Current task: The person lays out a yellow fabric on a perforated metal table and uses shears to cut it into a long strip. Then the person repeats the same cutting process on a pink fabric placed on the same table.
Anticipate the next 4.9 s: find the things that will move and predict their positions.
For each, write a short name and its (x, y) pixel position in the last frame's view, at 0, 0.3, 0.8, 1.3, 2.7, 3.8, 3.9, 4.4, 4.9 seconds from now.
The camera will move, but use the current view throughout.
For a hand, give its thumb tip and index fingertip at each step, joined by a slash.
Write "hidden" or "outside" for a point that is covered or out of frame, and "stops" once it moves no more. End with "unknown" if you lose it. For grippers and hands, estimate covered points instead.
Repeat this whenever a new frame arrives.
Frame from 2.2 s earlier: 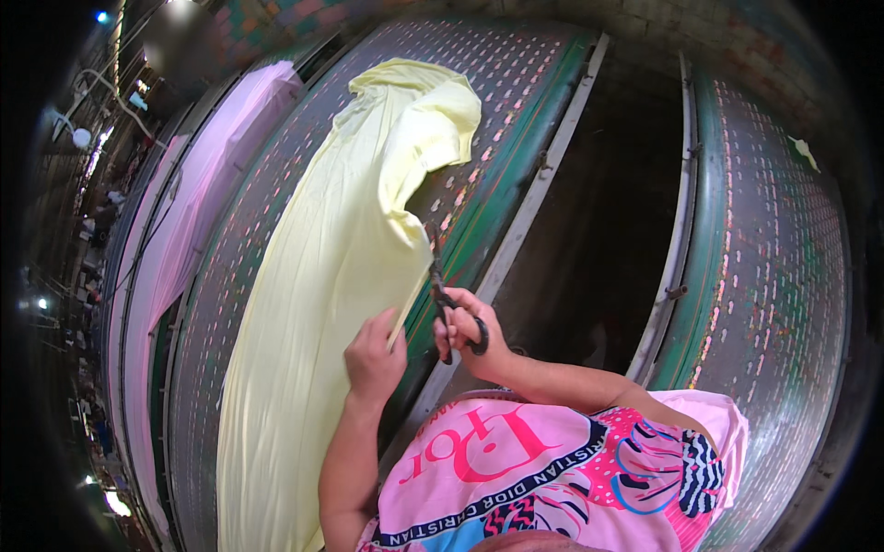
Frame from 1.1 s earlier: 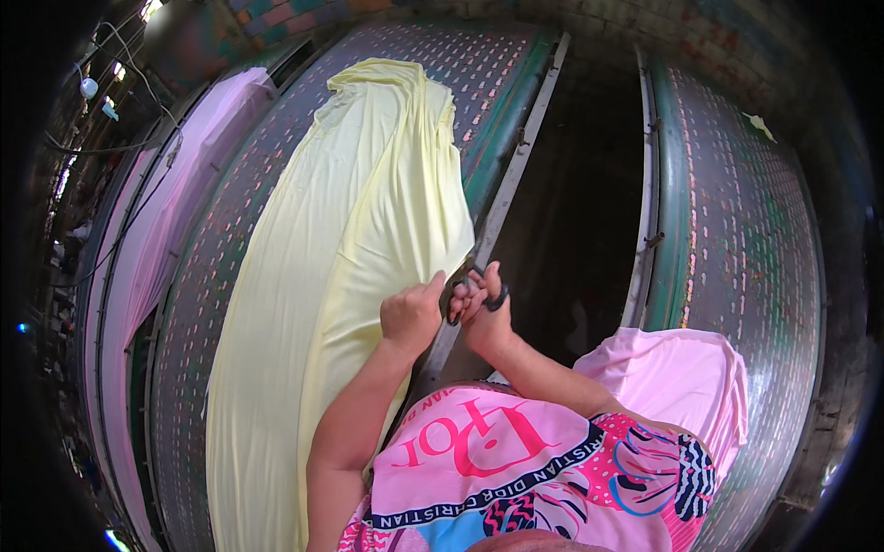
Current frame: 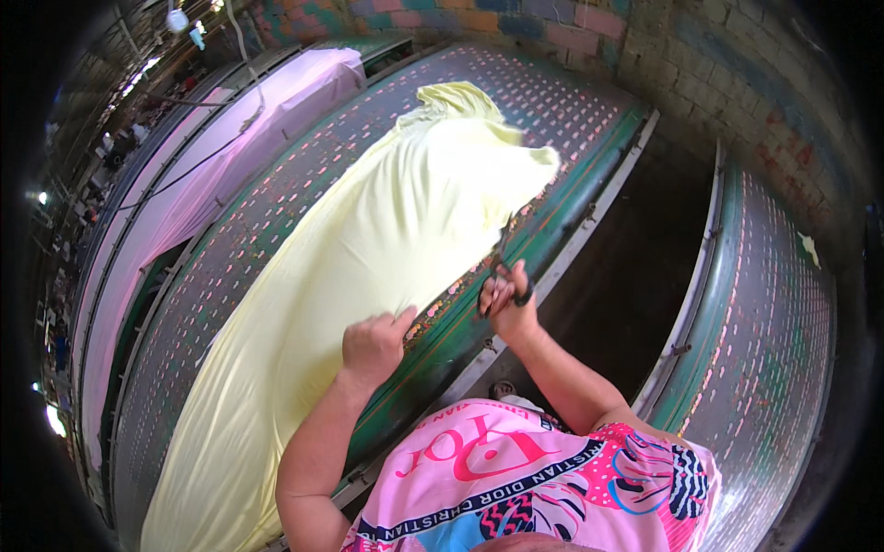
black-handled metal shears: (499, 262) (492, 298) (514, 310) (530, 323) (490, 183) (533, 277) (543, 279) (593, 248) (572, 293)
pale yellow fabric: (345, 276) (373, 284) (399, 267) (411, 274) (320, 279) (389, 273) (396, 265) (480, 216) (432, 262)
left hand: (398, 328)/(411, 312) (425, 357)/(428, 345) (498, 296)/(500, 286) (510, 326)/(517, 313) (385, 265)/(397, 246) (517, 281)/(512, 275) (525, 280)/(521, 272) (572, 240)/(573, 234) (551, 296)/(546, 292)
right hand: (524, 261)/(498, 267) (512, 295)/(491, 304) (540, 313)/(510, 317) (562, 327)/(526, 328) (518, 179)/(493, 198) (569, 272)/(534, 290) (582, 269)/(543, 288) (619, 265)/(582, 257) (607, 290)/(570, 307)

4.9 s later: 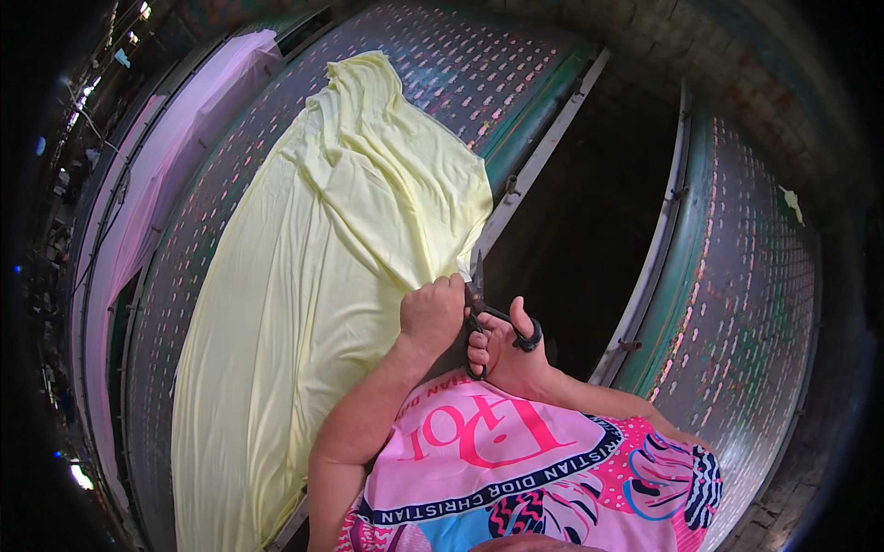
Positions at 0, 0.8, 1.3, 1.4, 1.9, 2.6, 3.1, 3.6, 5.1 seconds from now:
black-handled metal shears: (477, 302) (464, 307) (413, 52) (405, 90) (430, 267) (452, 299) (451, 305) (412, 267) (484, 299)
pale yellow fabric: (318, 283) (328, 271) (226, 290) (214, 309) (283, 285) (306, 278) (299, 295) (284, 299) (339, 255)
left hand: (461, 299)/(453, 295) (425, 353)/(428, 348) (270, 212)/(270, 201) (246, 245)/(247, 228) (393, 340)/(384, 322) (422, 275)/(420, 275) (438, 332)/(436, 332) (405, 326)/(407, 314) (469, 271)/(463, 268)
right hand: (520, 294)/(476, 318) (502, 309)/(467, 325) (473, 50)/(412, 73) (464, 85)/(405, 106) (444, 259)/(433, 275) (471, 293)/(450, 303) (465, 301)/(452, 313) (434, 261)/(421, 275) (510, 302)/(483, 302)

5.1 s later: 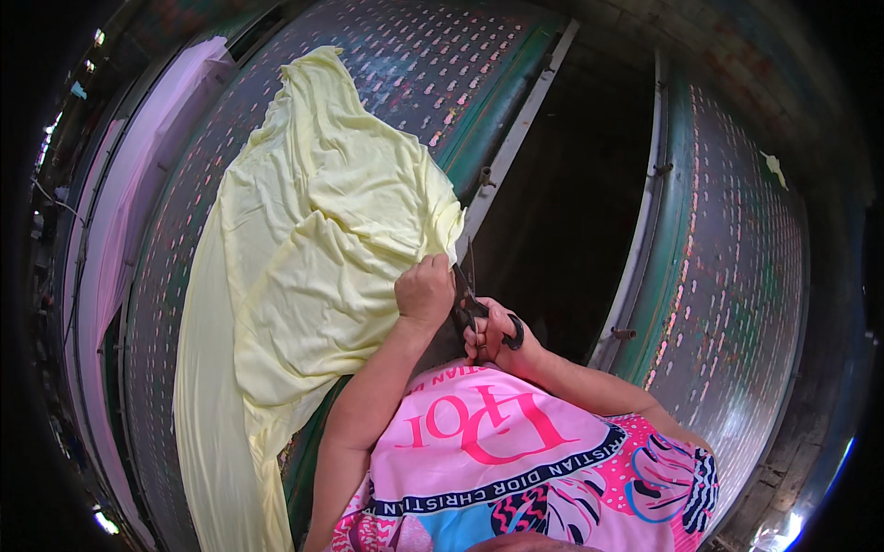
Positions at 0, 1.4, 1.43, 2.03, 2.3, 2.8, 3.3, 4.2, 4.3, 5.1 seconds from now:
black-handled metal shears: (468, 301) (454, 293) (450, 294) (453, 329) (447, 312) (458, 122) (514, 90) (402, 168) (377, 206) (338, 407)
pale yellow fabric: (311, 269) (297, 295) (295, 297) (295, 289) (295, 290) (281, 293) (159, 235) (258, 339) stops
left hand: (450, 271)/(443, 269) (411, 333)/(401, 325) (414, 325)/(401, 316) (428, 299)/(431, 285) (436, 317)/(439, 303) (428, 239)/(430, 235) unknown
right hand: (496, 302)/(468, 303) (477, 323)/(458, 292) (475, 327)/(456, 293) (493, 365)/(454, 324) (477, 339)/(453, 305) (478, 128)/(456, 125) (533, 102)/(507, 99) (413, 192)/(397, 165) (390, 232)/(371, 203) (377, 401)/(337, 404)

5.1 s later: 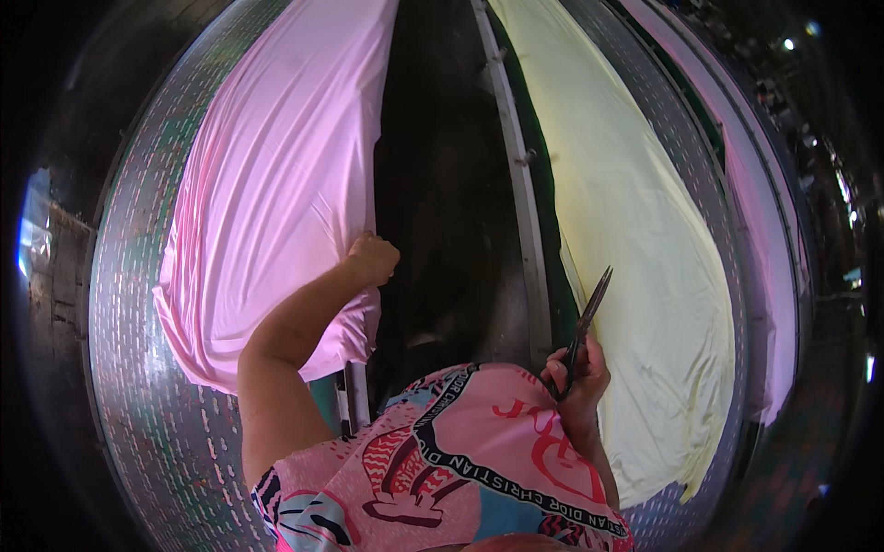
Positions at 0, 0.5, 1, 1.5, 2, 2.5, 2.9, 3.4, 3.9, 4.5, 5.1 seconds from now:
black-handled metal shears: (581, 333) (618, 412) (603, 411) (481, 333) (427, 344) (477, 332) (492, 332) (485, 404) (494, 418) (496, 412) (495, 403)
light pink fabric: (283, 186) (299, 190) (332, 285) (344, 293) (326, 292) (346, 333) (342, 322) (346, 287) (350, 287) (364, 312) (370, 339)
left hand: (389, 277)/(383, 266) (361, 353)/(359, 326) (404, 344)/(417, 336) (377, 411)/(390, 413) (364, 412)/(364, 413) (406, 406)/(431, 390) (419, 343)/(427, 335) (431, 330)/(436, 332) (431, 315)/(433, 313) (454, 337)/(452, 334) (469, 359)/(475, 358)
right hand: (554, 362)/(581, 329) (594, 424)/(617, 404) (583, 432)/(599, 403) (485, 349)/(467, 330) (421, 385)/(411, 339) (460, 364)/(468, 322) (465, 367)/(488, 327) (494, 448)/(481, 398) (513, 456)/(485, 412) (515, 442)/(486, 404) (520, 422)/(479, 404)

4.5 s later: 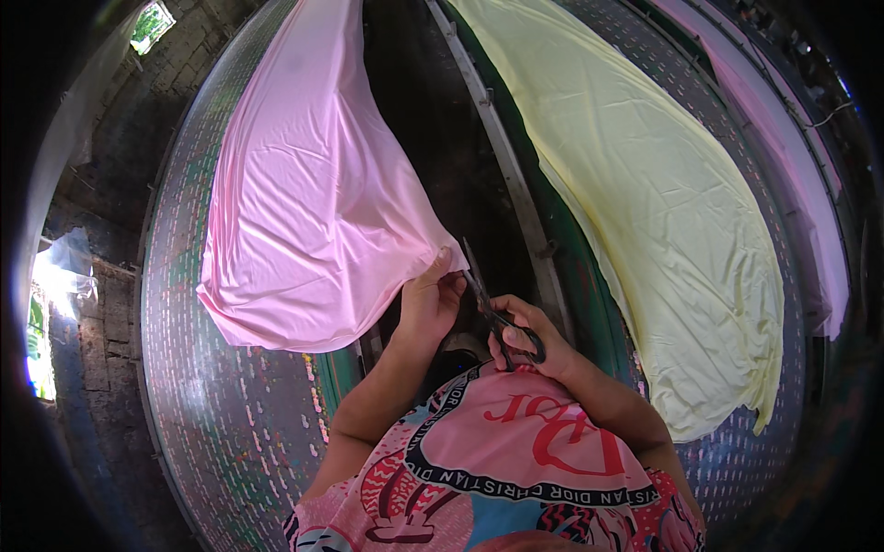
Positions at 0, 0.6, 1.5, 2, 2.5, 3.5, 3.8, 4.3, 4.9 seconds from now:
black-handled metal shears: (488, 309) (490, 304) (490, 305) (470, 295) (483, 319) (452, 264) (438, 181) (413, 116) (371, 132)
light pink fabric: (315, 186) (318, 193) (322, 196) (317, 190) (328, 199) (323, 194) (322, 176) (303, 162) (286, 160)
left hand: (442, 251)/(442, 250) (464, 273)/(473, 273) (470, 300)/(476, 302) (447, 298)/(452, 296) (461, 312)/(469, 324) (431, 361)/(431, 376) (396, 380)/(390, 390) (339, 393)/(345, 397) (299, 380)/(297, 384)
right hand: (506, 332)/(485, 311) (512, 314)/(480, 315) (509, 308)/(481, 312) (500, 291)/(469, 298) (515, 317)/(477, 327) (479, 250)/(452, 269) (457, 160)/(438, 183) (427, 95)/(416, 116) (379, 117)/(373, 135)

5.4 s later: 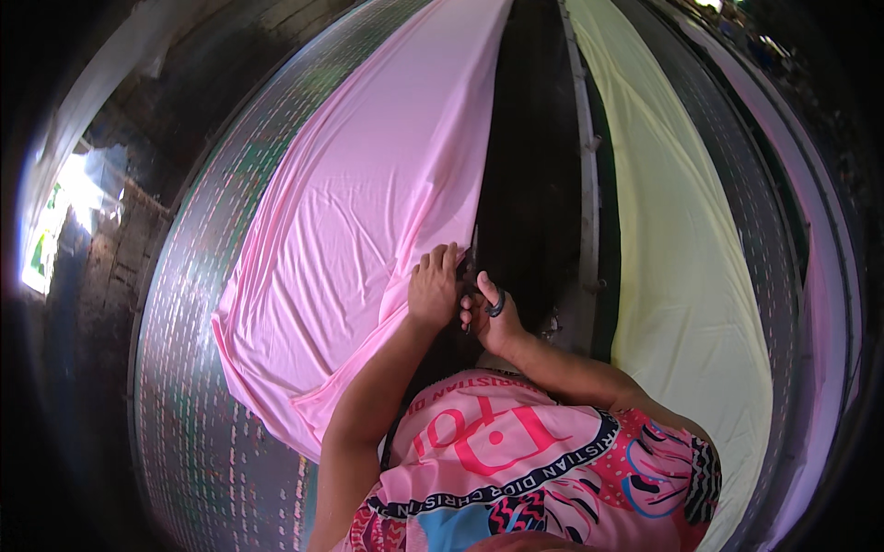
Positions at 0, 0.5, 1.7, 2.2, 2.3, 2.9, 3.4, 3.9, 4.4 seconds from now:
black-handled metal shears: (470, 276) (497, 273) (522, 120) (505, 106) (500, 109) (495, 123) (490, 136) (506, 123) (511, 114)
light pink fabric: (373, 214) (402, 204) (416, 114) (403, 132) (395, 133) (392, 153) (419, 114) (426, 100) (435, 95)
left hand: (455, 278)/(450, 250) (472, 274)/(471, 270) (349, 271)/(352, 268) (329, 289)/(330, 300) (337, 280)/(336, 292) (340, 278)/(331, 268) (479, 149)/(474, 136) (484, 139)/(482, 135) (492, 129)/(492, 129)
right hand: (485, 272)/(468, 282) (524, 265)/(496, 274) (540, 107)/(522, 119) (508, 96)/(503, 111) (502, 95)/(500, 112) (504, 113)/(495, 127) (485, 135)/(482, 144) (519, 115)/(500, 132) (525, 107)/(509, 121)

